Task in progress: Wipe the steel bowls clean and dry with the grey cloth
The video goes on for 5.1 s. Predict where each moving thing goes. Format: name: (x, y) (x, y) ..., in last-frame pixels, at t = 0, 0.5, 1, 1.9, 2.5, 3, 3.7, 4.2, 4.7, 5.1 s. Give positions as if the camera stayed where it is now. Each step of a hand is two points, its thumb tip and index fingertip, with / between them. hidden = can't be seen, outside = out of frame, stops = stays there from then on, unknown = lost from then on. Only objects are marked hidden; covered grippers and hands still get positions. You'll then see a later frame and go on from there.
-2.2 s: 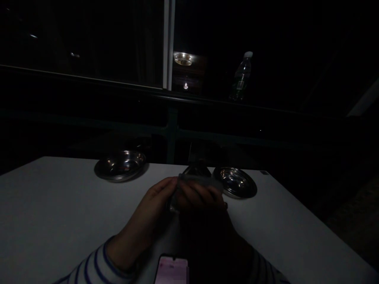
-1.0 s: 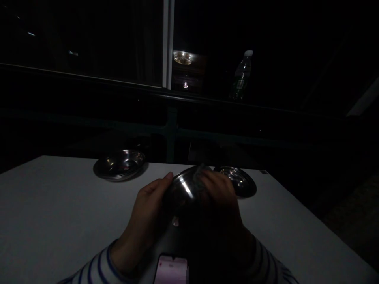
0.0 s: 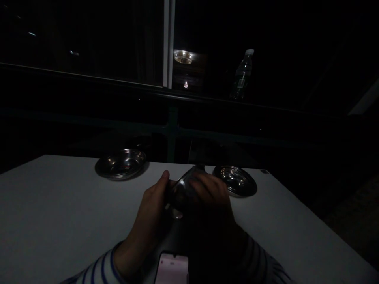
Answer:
grey cloth: (197, 178) (200, 175) (199, 177) (202, 181) (201, 178) (196, 179) (206, 180) (201, 176) (206, 176) (208, 179)
left hand: (173, 173)/(182, 193) (172, 172)/(173, 195) (173, 172)/(179, 187) (173, 173)/(175, 194) (171, 175)/(173, 198) (165, 173)/(176, 198) (174, 173)/(176, 197) (178, 176)/(178, 195) (177, 175)/(180, 193) (178, 178)/(176, 199)
right hand: (186, 202)/(184, 188) (194, 198)/(190, 183) (193, 201)/(188, 186) (191, 205)/(190, 189) (189, 204)/(188, 190) (186, 202)/(184, 188) (205, 189)/(199, 177) (196, 198)/(190, 185) (210, 189)/(201, 176) (210, 192)/(202, 179)

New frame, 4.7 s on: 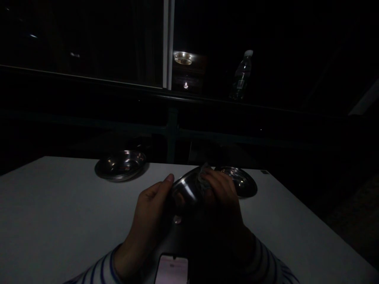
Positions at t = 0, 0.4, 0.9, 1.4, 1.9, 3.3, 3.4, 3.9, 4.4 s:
grey cloth: (205, 177) (207, 180) (204, 185) (202, 182) (209, 174) (206, 178) (210, 180) (203, 184) (198, 185)
left hand: (176, 176)/(179, 195) (176, 180)/(175, 200) (178, 181)/(174, 203) (175, 177)/(174, 200) (186, 186)/(196, 188) (173, 176)/(178, 191) (172, 175)/(178, 190) (176, 178)/(177, 194) (172, 177)/(167, 203)
right hand: (209, 190)/(200, 177) (209, 193)/(201, 180) (188, 211)/(183, 196) (192, 205)/(186, 191) (215, 184)/(206, 170) (204, 193)/(199, 179) (213, 186)/(206, 173) (191, 208)/(188, 193) (188, 209)/(184, 196)

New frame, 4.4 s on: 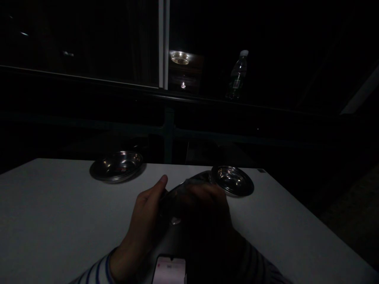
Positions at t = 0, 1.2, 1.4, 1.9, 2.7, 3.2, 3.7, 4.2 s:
steel bowl: (186, 198) (187, 200) (184, 203) (182, 197) (184, 194) (179, 194) (183, 193) (183, 197)
grey cloth: (195, 185) (194, 196) (198, 179) (200, 180) (188, 182) (187, 191) (190, 188) (193, 184)
left hand: (169, 177)/(164, 204) (164, 176)/(164, 205) (161, 174)/(161, 202) (165, 175)/(168, 190) (179, 185)/(185, 182) (175, 180)/(180, 180) (174, 179)/(176, 189) (171, 177)/(170, 199)
right hand: (185, 210)/(181, 197) (173, 222)/(166, 205) (188, 206)/(186, 189) (201, 190)/(193, 177) (183, 207)/(178, 189) (176, 222)/(167, 206) (179, 216)/(173, 199) (185, 210)/(181, 194)

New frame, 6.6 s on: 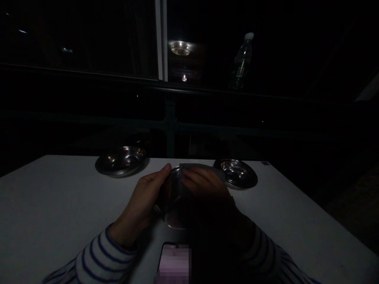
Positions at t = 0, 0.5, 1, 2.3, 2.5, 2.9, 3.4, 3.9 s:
steel bowl: (184, 196) (185, 197) (181, 189) (180, 186) (187, 199) (174, 175) (185, 211) (188, 199)
grey cloth: (195, 172) (194, 176) (200, 168) (202, 168) (197, 174) (204, 169) (198, 179) (205, 173)
left hand: (171, 166)/(174, 179) (173, 167)/(172, 188) (161, 162)/(169, 165) (158, 161)/(166, 163) (169, 168)/(178, 174) (150, 157)/(159, 157) (173, 173)/(182, 191) (170, 169)/(179, 177)
right hand: (190, 195)/(181, 178) (180, 204)/(172, 190) (199, 191)/(190, 173) (211, 185)/(200, 161) (207, 189)/(193, 167) (208, 180)/(202, 156) (186, 214)/(176, 194) (211, 182)/(197, 166)

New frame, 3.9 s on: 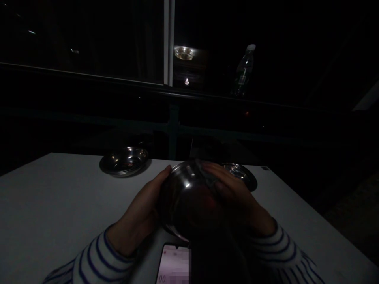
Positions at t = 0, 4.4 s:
steel bowl: (191, 200) (175, 228)
grey cloth: (207, 175) (183, 201)
left hand: (174, 171)/(183, 179) (155, 194)/(171, 208)
right hand: (213, 184)/(200, 169) (166, 234)/(156, 206)

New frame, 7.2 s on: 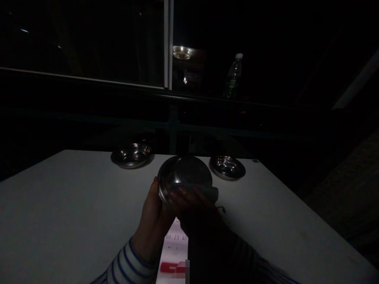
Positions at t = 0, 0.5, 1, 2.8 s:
grey cloth: (194, 193) (201, 194) (217, 186) (217, 180)
right hand: (178, 213)/(167, 201) (190, 214)/(178, 204) (215, 194)/(217, 171) (213, 194)/(214, 173)

